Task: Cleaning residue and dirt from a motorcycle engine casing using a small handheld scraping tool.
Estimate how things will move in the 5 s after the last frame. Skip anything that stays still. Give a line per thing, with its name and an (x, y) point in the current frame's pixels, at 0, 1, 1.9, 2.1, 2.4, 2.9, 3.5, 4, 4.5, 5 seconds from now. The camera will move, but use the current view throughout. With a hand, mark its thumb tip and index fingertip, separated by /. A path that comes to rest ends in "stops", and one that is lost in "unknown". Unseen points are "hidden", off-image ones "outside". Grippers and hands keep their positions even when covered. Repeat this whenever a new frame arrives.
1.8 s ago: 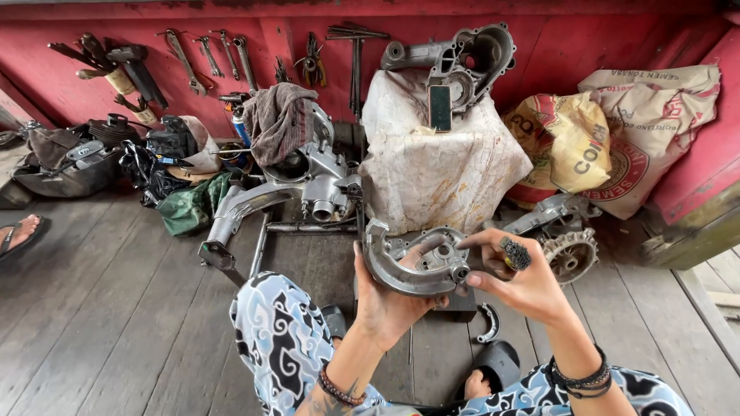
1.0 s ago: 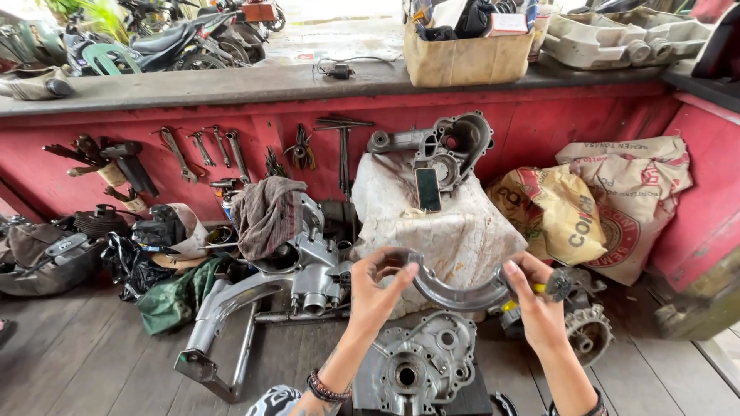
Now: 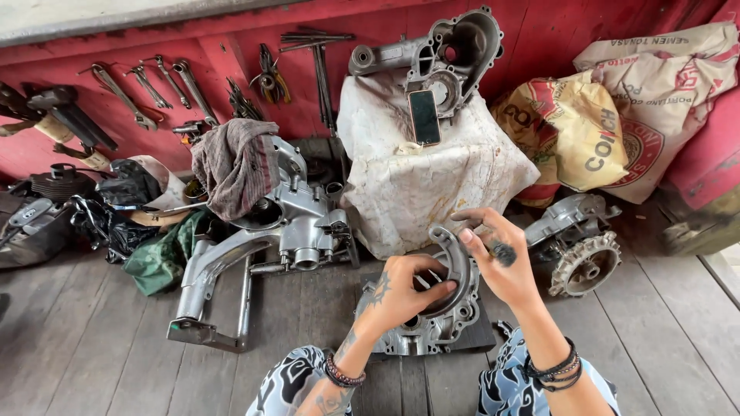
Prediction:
curved metal brake shoe: (459, 275) (417, 259) (416, 262) (414, 261) (418, 263) (402, 271) (398, 285) (399, 283) (408, 276) (405, 262)
yellow-handled wire brush: (497, 251) (452, 277) (503, 246) (511, 246) (506, 249) (489, 243) (491, 241) (487, 248) (481, 248) (478, 254)
left hand: (448, 286)/(445, 277) (424, 258)/(427, 242) (432, 268)/(431, 250) (428, 265)/(429, 249) (430, 271)/(433, 249) (408, 259)/(411, 237) (402, 259)/(411, 245) (401, 259)/(414, 245) (409, 261)/(414, 236) (407, 260)/(405, 232)
right hand: (461, 227)/(453, 219) (426, 258)/(427, 255) (463, 249)/(482, 252) (459, 253)/(482, 255) (444, 265)/(469, 260) (462, 246)/(468, 232) (441, 254)/(463, 240) (429, 264)/(452, 254) (425, 262)/(449, 253) (421, 265)/(445, 259)

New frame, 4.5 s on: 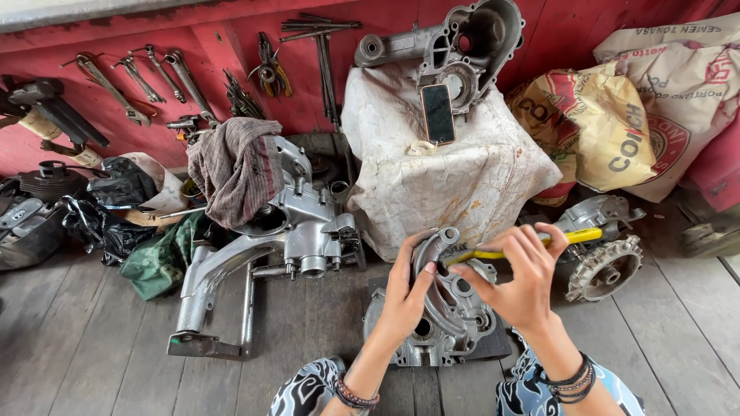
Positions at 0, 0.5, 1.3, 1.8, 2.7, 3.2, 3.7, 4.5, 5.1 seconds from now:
curved metal brake shoe: (429, 282) (425, 268) (426, 265) (441, 266) (432, 282) (429, 277) (434, 290) (431, 293) (435, 300)
yellow-handled wire brush: (520, 247) (516, 253) (525, 247) (531, 240) (532, 247) (521, 251) (511, 263) (518, 257) (520, 266)
left hand: (430, 263)/(435, 232) (427, 265)/(423, 230) (434, 276)/(437, 240) (449, 284)/(446, 253) (438, 284)/(438, 273) (437, 284)/(430, 273) (444, 284)/(434, 292) (436, 285)/(433, 288) (438, 310)/(439, 290)
right hand: (449, 267)/(478, 253) (445, 268)/(474, 260) (452, 275)/(480, 259) (505, 249)/(503, 245) (481, 252)/(500, 258) (469, 259)/(487, 263) (469, 263)/(485, 270) (479, 257)/(496, 259) (484, 274)/(501, 276)

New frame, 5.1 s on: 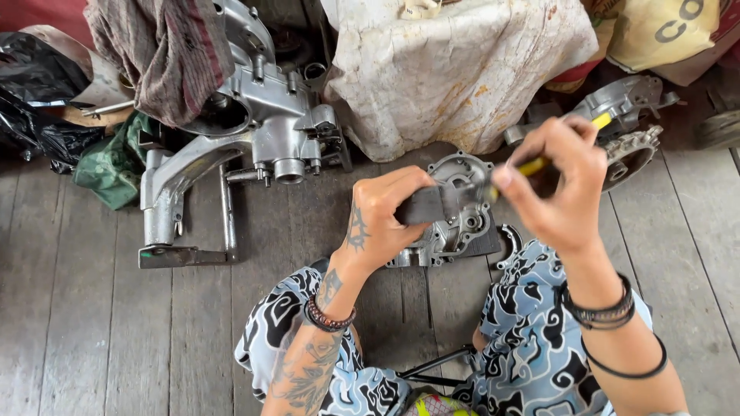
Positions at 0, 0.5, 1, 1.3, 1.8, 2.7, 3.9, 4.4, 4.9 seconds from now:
curved metal brake shoe: (428, 205) (437, 212) (430, 199) (427, 197) (429, 201) (438, 213) (428, 174) (424, 176) (419, 175)
yellow-handled wire brush: (541, 159) (556, 153) (549, 158) (549, 157) (556, 153) (560, 165) (514, 175) (515, 180) (516, 186)
left hand: (431, 215)/(434, 192) (438, 221)/(438, 201) (427, 207)/(429, 181) (422, 198)/(427, 179) (422, 184)/(427, 175) (422, 209)/(435, 191) (451, 181)/(436, 151) (448, 184)/(434, 156) (444, 183)/(426, 153)
right hand: (493, 171)/(513, 173) (485, 168)/(511, 167) (487, 158)/(512, 170) (470, 166)/(499, 167) (481, 160)/(512, 164) (491, 161)/(522, 183) (482, 163)/(489, 164) (481, 160)/(486, 167) (480, 165)/(483, 173)

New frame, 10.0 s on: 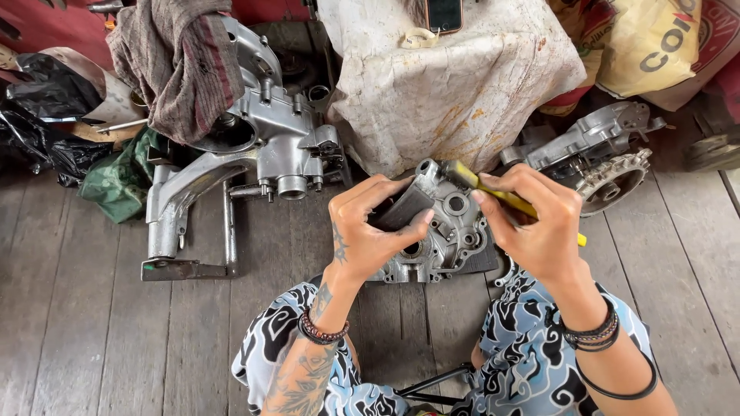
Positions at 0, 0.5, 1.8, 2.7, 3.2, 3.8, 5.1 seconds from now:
yellow-handled wire brush: (513, 201) (513, 202) (509, 209) (512, 204) (510, 200) (503, 214) (500, 213)
left hand: (432, 208)/(414, 184) (428, 211)/(416, 188) (435, 213)/(420, 190) (437, 217)/(426, 194) (439, 213)/(424, 192) (432, 205)/(415, 181) (428, 200)/(409, 176)
right hand: (479, 182)/(485, 190) (478, 184)/(482, 193) (474, 195)/(480, 205) (475, 188)/(485, 203) (477, 182)/(482, 194) (468, 196)/(466, 199) (466, 195)/(468, 199)

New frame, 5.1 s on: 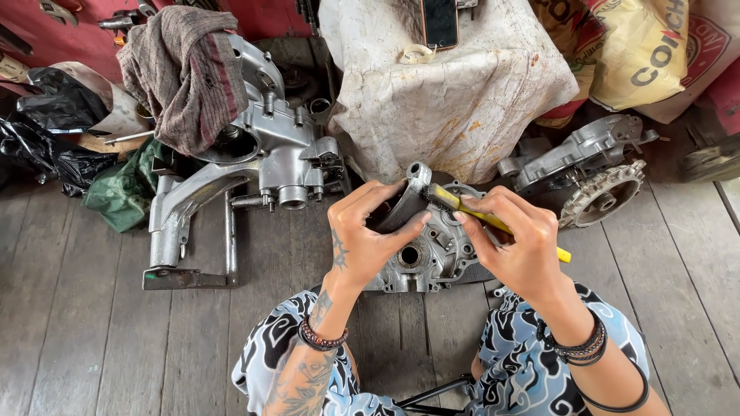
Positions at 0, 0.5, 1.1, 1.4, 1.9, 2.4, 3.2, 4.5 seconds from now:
left hand: (427, 210)/(408, 186) (428, 215)/(409, 190) (431, 216)/(416, 193) (431, 219)/(418, 197) (433, 217)/(418, 195) (425, 213)/(409, 193) (429, 218)/(414, 195) (432, 222)/(419, 199)

